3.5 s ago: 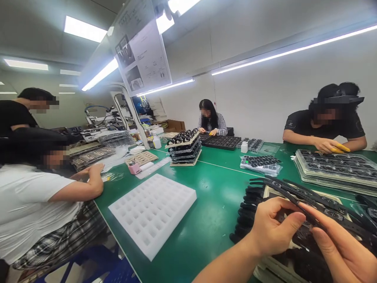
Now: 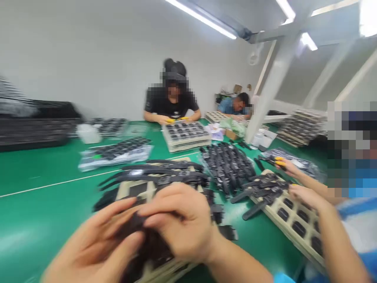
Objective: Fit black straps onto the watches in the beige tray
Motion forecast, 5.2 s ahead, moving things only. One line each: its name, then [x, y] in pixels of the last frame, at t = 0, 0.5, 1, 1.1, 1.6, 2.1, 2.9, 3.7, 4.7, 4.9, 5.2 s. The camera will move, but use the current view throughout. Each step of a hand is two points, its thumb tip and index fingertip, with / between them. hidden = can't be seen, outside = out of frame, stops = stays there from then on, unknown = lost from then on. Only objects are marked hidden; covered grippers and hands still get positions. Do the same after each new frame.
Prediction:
small black screen film: [135, 221] [143, 229] [146, 232] [143, 233] [146, 230] [140, 229] hidden hidden hidden hidden hidden
left hand: [147, 221]/[137, 203] [150, 238]/[146, 218] [148, 244]/[150, 218] [147, 244]/[151, 218] [149, 238]/[154, 213] [119, 262]/[144, 218] [142, 275]/[148, 266] [43, 270]/[49, 276] unknown
right hand: [149, 216]/[137, 226] [156, 227]/[142, 232] [156, 230]/[148, 228] [155, 233]/[147, 232] [155, 235]/[148, 220] [161, 219]/[150, 216] [150, 254]/[145, 259] [169, 169]/[166, 170] [161, 181]/[162, 174] [168, 178]/[170, 172] [165, 168]/[171, 166]

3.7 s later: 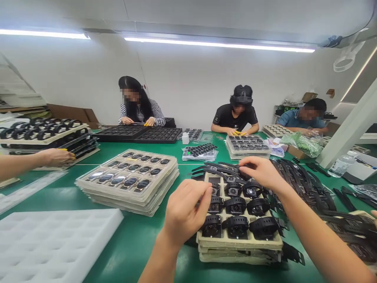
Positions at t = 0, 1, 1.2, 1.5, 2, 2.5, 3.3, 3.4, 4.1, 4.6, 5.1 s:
black smartwatch with strap: [233, 189] [233, 189] [233, 189] [233, 189] [233, 189] [211, 195] [190, 200] [196, 202] [212, 213] [204, 203] [218, 208]
small black screen film: hidden hidden hidden hidden hidden hidden [219, 200] [220, 201] [230, 203] [243, 206] [223, 209]
left hand: [208, 191]/[215, 192] [202, 194]/[208, 198] [206, 195]/[213, 198] [216, 195]/[222, 199] [218, 190]/[218, 172] [213, 183]/[214, 194] [183, 182]/[198, 186] [185, 180]/[202, 189] [233, 204]/[226, 214] [201, 179]/[220, 193] [205, 178]/[227, 187]
right hand: [239, 167]/[237, 167] [229, 175]/[229, 170] [233, 175]/[235, 171] [235, 167]/[237, 166] [238, 161]/[236, 162] [222, 167]/[219, 164] [222, 205]/[218, 195] [224, 205]/[221, 190] [234, 203]/[230, 191] [245, 198]/[241, 201] [229, 202]/[225, 202]

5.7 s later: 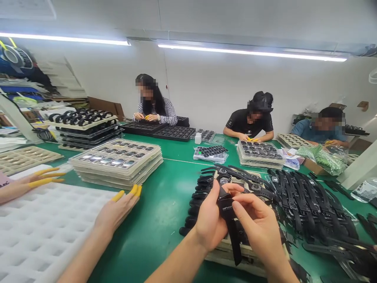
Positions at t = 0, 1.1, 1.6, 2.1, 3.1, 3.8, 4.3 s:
black smartwatch with strap: [226, 208] [221, 203] [219, 201] [222, 206] [241, 205] [232, 192] [240, 201]
small black screen film: [227, 208] [218, 202] hidden hidden hidden hidden hidden
left hand: [217, 177]/[240, 190] [222, 184]/[221, 181] [217, 194]/[219, 195] [218, 173]/[219, 176] [245, 209]/[242, 202] [224, 185]/[233, 184] [238, 200]/[245, 195]
right hand: [233, 204]/[229, 204] [244, 202]/[248, 193] [235, 196]/[230, 195] [241, 194]/[236, 198] [251, 186]/[252, 207] unknown

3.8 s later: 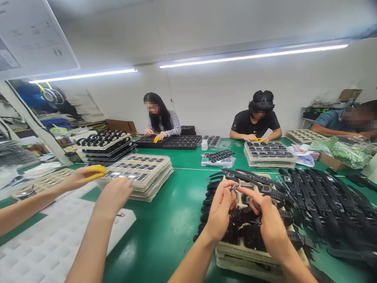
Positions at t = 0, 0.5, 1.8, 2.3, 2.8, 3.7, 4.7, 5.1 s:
black smartwatch with strap: [239, 195] [247, 204] [237, 201] [239, 199] [247, 227] [256, 220] [257, 214] [258, 214]
left hand: [229, 188]/[239, 187] [244, 203]/[251, 197] [237, 194]/[238, 188] [239, 194]/[243, 192] [252, 202]/[255, 217] [256, 201]/[266, 214] [259, 207]/[270, 222] [258, 208]/[266, 223]

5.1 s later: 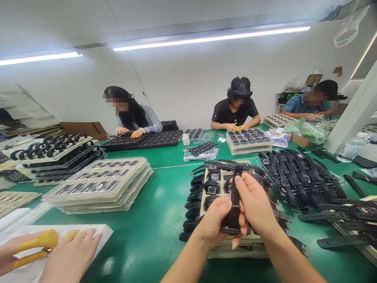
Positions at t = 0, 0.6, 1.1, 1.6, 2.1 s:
black smartwatch with strap: [234, 206] [228, 199] [234, 195] [228, 188] [213, 189]
left hand: [234, 200]/[243, 213] [233, 204]/[235, 189] [233, 207]/[236, 200] [227, 196]/[227, 195] [216, 189]/[213, 180]
right hand: [234, 175]/[231, 187] [234, 181]/[230, 187] [236, 184]/[227, 190] [236, 186]/[227, 174] [219, 202]/[209, 185]

